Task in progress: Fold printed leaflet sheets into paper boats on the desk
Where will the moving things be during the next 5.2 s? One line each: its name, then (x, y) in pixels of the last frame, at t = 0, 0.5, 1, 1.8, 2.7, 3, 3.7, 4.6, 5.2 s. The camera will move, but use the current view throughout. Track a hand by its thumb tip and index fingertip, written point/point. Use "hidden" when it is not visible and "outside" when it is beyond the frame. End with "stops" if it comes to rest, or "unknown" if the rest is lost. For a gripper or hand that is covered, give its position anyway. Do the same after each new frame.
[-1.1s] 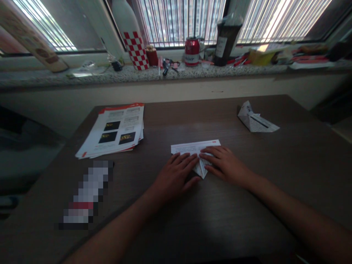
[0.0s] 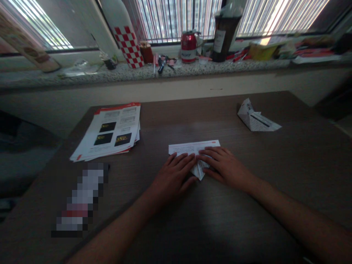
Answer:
left hand: (197, 179)/(199, 159) (195, 177)/(197, 162) (193, 177)/(197, 161) (191, 188)/(197, 173) (197, 200)/(203, 182) (197, 199)/(203, 182) (191, 192)/(198, 175) (190, 189)/(194, 171) (188, 186)/(192, 169)
right hand: (204, 171)/(196, 158) (204, 172)/(195, 159) (204, 170)/(194, 159) (202, 167)/(195, 160) (202, 166)/(195, 161) (202, 166)/(194, 161) (200, 167)/(194, 161) (199, 175)/(194, 164) (198, 176)/(194, 163)

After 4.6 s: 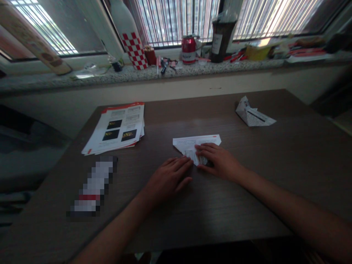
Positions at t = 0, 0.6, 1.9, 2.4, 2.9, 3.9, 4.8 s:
left hand: (191, 179)/(194, 163) (189, 176)/(193, 161) (183, 169)/(188, 158) (180, 167)/(187, 156) (180, 166)/(186, 156) (187, 171)/(191, 158) (197, 175)/(201, 161)
right hand: (199, 167)/(195, 157) (199, 167)/(194, 156) (199, 167)/(195, 155) (199, 168)/(194, 155) (199, 167)/(195, 155) (199, 167)/(195, 153) (204, 168)/(196, 149)

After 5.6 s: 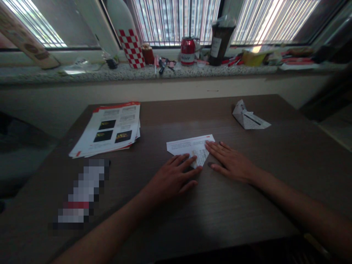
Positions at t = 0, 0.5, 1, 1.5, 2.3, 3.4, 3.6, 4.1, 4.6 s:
folded printed leaflet sheet: (193, 149) (193, 149) (193, 148) (193, 149) (191, 150) (190, 156) stops
left hand: (196, 184)/(202, 169) (194, 185)/(202, 171) (195, 184)/(202, 171) (195, 183)/(202, 167) (189, 167)/(192, 152) (190, 173)/(192, 156) (187, 171)/(190, 156) (186, 166)/(190, 158) (185, 167)/(186, 160)
right hand: (211, 167)/(205, 146) (213, 162)/(210, 141) (211, 162)/(203, 148) (210, 163)/(203, 149) (209, 174)/(200, 163) (207, 160)/(199, 152) (207, 166)/(200, 154) (206, 168)/(200, 155) (206, 159)/(202, 157)

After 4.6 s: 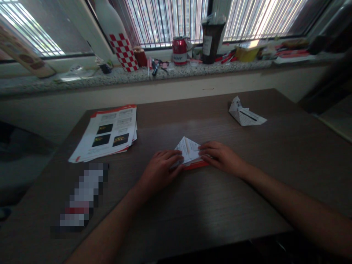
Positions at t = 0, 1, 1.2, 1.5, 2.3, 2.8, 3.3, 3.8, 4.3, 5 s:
left hand: (183, 167)/(184, 160) (180, 157)/(185, 155) (182, 161)/(187, 156) (185, 171)/(192, 159) (191, 176)/(195, 158) (190, 177)/(191, 161) (191, 178)/(191, 160) (193, 175)/(192, 158) (192, 174)/(191, 158) (191, 172)/(191, 157)
right hand: (203, 158)/(199, 156) (200, 158)/(195, 153) (200, 160)/(195, 154) (202, 159)/(195, 151) (202, 168)/(191, 157) (202, 170)/(191, 157) (201, 170)/(191, 157) (202, 162)/(192, 154) (198, 153)/(197, 153) (193, 140)/(194, 142)

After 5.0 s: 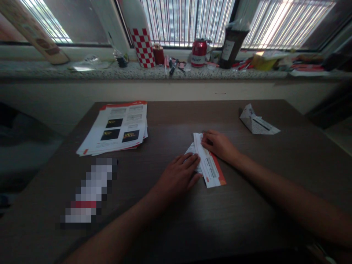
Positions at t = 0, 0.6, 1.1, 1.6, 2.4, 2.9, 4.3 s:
left hand: (201, 175)/(201, 160) (201, 175)/(201, 159) (196, 168)/(196, 156) (197, 168)/(196, 156) (197, 164)/(197, 156) (196, 166)/(197, 154) (198, 171)/(198, 154)
right hand: (202, 143)/(204, 145) (196, 132)/(196, 134) (202, 144)/(203, 145) (202, 150)/(203, 151) (205, 165)/(206, 164) (207, 179)/(207, 178) (206, 174)/(207, 173)

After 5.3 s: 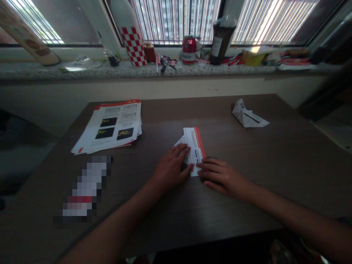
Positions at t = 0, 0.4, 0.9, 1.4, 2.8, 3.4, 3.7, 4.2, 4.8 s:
left hand: (191, 165)/(192, 149) (191, 166)/(192, 150) (191, 166)/(193, 150) (193, 170)/(193, 156) (177, 157)/(183, 152) (176, 147)/(174, 147) (177, 149)/(174, 142) (190, 168)/(198, 159) (188, 163)/(192, 147)
right hand: (206, 184)/(197, 177) (208, 187)/(196, 176) (208, 188)/(197, 176) (210, 159)/(201, 150) (217, 150)/(212, 147) (216, 142)/(214, 144) (212, 145)/(217, 149) (211, 148)/(207, 138) (208, 162)/(202, 157)

